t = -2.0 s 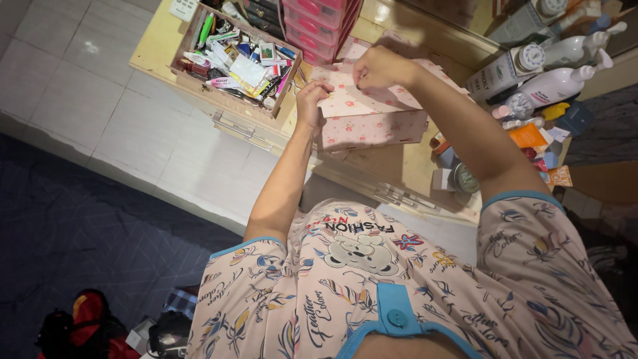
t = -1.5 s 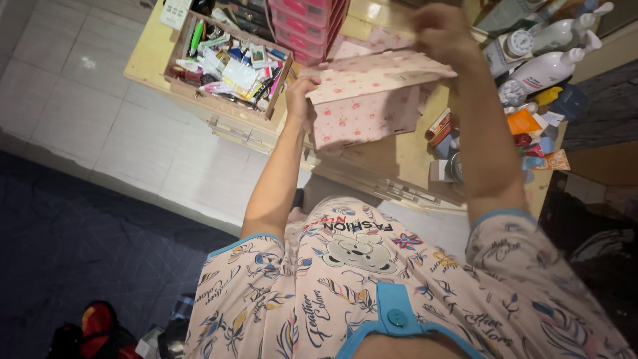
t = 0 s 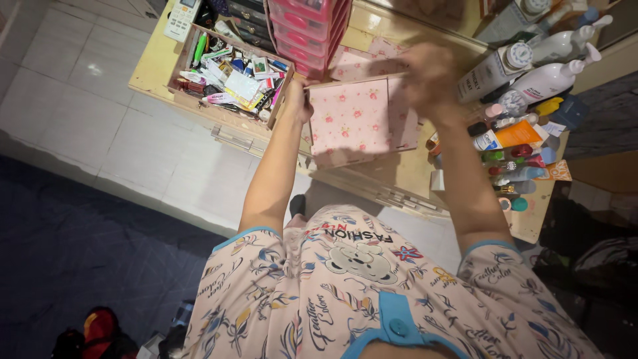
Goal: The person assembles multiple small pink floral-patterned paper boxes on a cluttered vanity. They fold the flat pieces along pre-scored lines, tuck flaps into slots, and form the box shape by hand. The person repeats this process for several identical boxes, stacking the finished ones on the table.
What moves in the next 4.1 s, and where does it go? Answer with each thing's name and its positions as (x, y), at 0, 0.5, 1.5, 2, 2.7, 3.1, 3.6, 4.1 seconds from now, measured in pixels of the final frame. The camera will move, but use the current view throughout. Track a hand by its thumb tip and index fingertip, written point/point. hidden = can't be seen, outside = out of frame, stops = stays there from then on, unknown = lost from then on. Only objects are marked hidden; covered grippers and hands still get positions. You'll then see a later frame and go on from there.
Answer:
pink floral organizer frame with dividers: (351, 115) (368, 111) (380, 83) (371, 87) (373, 89) (366, 83) (364, 84) (356, 83)
pink floral slotted side panel: (402, 120) (402, 120) (402, 120) (402, 120) (402, 120) (402, 120) (402, 120) (451, 87)
left hand: (309, 81)/(320, 78) (326, 90)/(328, 72) (343, 64)/(336, 48) (333, 70)/(320, 16) (327, 68)/(332, 18) (315, 67)/(326, 18) (311, 64)/(322, 18) (303, 63)/(311, 18)
right hand: (412, 77)/(407, 57) (405, 65)/(393, 65) (448, 60)/(447, 55) (414, 80)/(414, 74) (434, 102)/(432, 95) (429, 104)/(428, 97) (428, 105)/(430, 101) (433, 107)/(438, 105)

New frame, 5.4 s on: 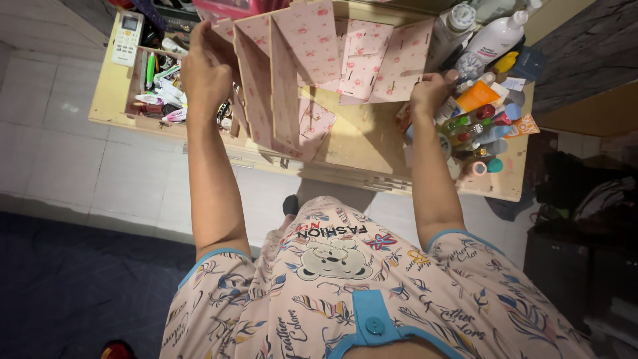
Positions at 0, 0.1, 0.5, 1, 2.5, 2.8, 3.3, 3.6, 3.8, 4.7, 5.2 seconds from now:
pink floral organizer frame with dividers: (276, 75) (276, 73) (284, 79) (279, 78) (281, 72) (277, 70) (275, 70) (274, 72) (278, 75) (293, 72) (292, 80)
pink floral slotted side panel: (389, 62) (390, 60) (393, 66) (390, 62) (347, 70) (340, 66) (338, 64) (346, 62) (350, 60) (382, 55) (379, 28)
left hand: (216, 65)/(206, 21) (215, 66)/(206, 21) (226, 63)/(223, 19) (220, 64)/(215, 21) (226, 31)/(222, 26) (223, 35)/(217, 30) (222, 38)/(216, 33) (222, 38)/(216, 33) (224, 37)/(219, 32) (240, 37)/(238, 29) (256, 33)/(247, 26)
right hand: (426, 83)/(423, 79) (429, 81)/(426, 76) (429, 76)/(426, 68) (427, 79)/(425, 71) (365, 98)/(362, 95) (353, 90)/(351, 83) (351, 85)/(347, 79) (371, 87)/(368, 84) (386, 82)/(383, 80) (434, 53)/(437, 49) unknown

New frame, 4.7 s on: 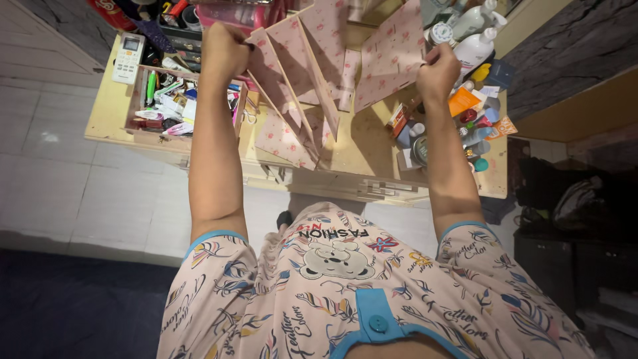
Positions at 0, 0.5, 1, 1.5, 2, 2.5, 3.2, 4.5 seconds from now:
pink floral organizer frame with dividers: (301, 78) (298, 86) (306, 86) (304, 100) (299, 97) stops
pink floral slotted side panel: (391, 58) (390, 34) (390, 6) (362, 10) outside outside outside (326, 57)
left hand: (247, 46)/(246, 39) (261, 43)/(253, 37) (271, 36)/(263, 39) (255, 35)/(256, 37) (274, 2)/(264, 3) outside outside (252, 23)/(254, 14)

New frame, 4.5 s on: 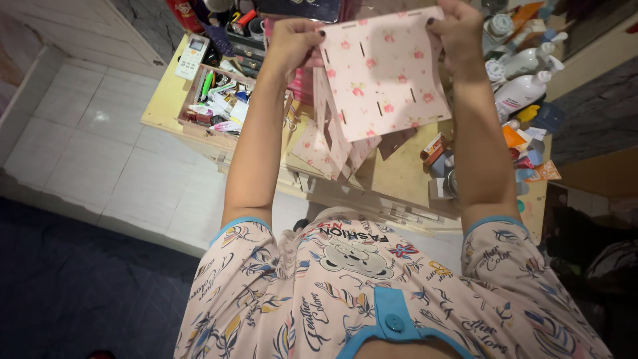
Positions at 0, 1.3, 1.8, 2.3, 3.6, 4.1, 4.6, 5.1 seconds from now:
pink floral slotted side panel: (384, 75) (382, 80) (373, 80) (377, 34) (369, 81) (368, 84) (372, 82) (375, 79)
left hand: (322, 36)/(325, 28) (346, 37)/(345, 33) (338, 34)/(339, 30) (331, 15)/(332, 19) (337, 37)/(329, 32) (329, 43)/(329, 38) stops
right hand: (430, 22)/(433, 4) (421, 27)/(430, 8) (418, 25)/(423, 5) (423, 15)/outside (414, 32)/(413, 20) (413, 34)/(410, 20) (414, 33)/(412, 21) (412, 49)/(413, 25)

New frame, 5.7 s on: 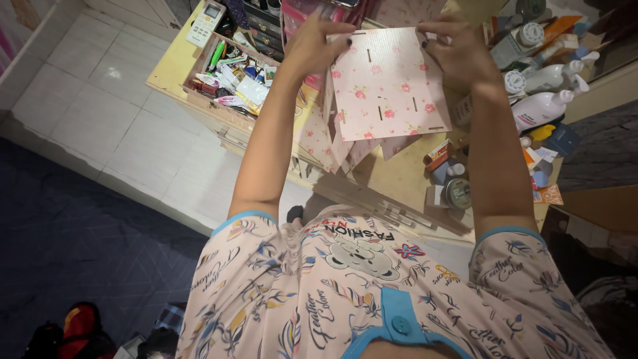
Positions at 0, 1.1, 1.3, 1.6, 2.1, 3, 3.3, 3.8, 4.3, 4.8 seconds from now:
pink floral organizer frame with dividers: (361, 150) (368, 142) (366, 141) (364, 137) stops
pink floral slotted side panel: (389, 84) (387, 78) (385, 77) (382, 74) (377, 71) (375, 67) (372, 68) (371, 69) (371, 68) (376, 66)
left hand: (344, 43)/(348, 28) (362, 149)/(324, 77) (350, 131)/(324, 75) (334, 124)/(326, 79) (338, 120)/(328, 82) (368, 128)/(357, 99) (364, 126)/(356, 101) (365, 129)/(355, 102) (363, 125)/(352, 103) (364, 125)/(356, 99)
right hand: (429, 44)/(423, 27) (426, 43)/(421, 27) (430, 46)/(423, 35) (425, 38)/(421, 21) (425, 37)/(418, 17) (420, 33)/(416, 15) (419, 34)/(415, 14) (416, 35)/(415, 15) (415, 35)/(416, 15) (440, 82)/(440, 55)

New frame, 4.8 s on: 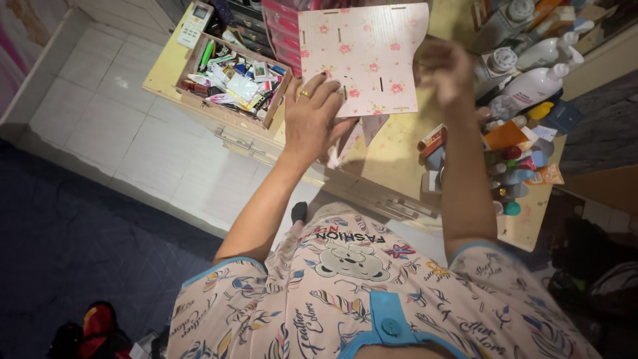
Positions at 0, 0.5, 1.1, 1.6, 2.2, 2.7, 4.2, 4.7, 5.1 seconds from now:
pink floral organizer frame with dividers: (357, 130) (353, 134) (353, 135) (353, 135) (345, 144) (344, 134) (344, 141) stops
pink floral slotted side panel: (361, 60) (361, 60) (360, 62) (362, 67) (363, 62) (367, 65) (372, 68) (367, 70) (366, 69)
left hand: (353, 121)/(343, 96) (349, 121)/(359, 90) (347, 124)/(358, 93) (351, 126)/(344, 84) (355, 125)/(339, 80) (319, 56)/(307, 17) (322, 121)/(308, 62) (324, 74)/(321, 32) (326, 73)/(328, 40)
right hand: (432, 69)/(431, 41) (375, 112)/(373, 105) (371, 113)/(372, 106) (442, 98)/(443, 88) (360, 103)/(359, 96) (361, 98)/(354, 78) (364, 138)/(350, 89) (414, 60)/(406, 52) (392, 76)/(385, 68)

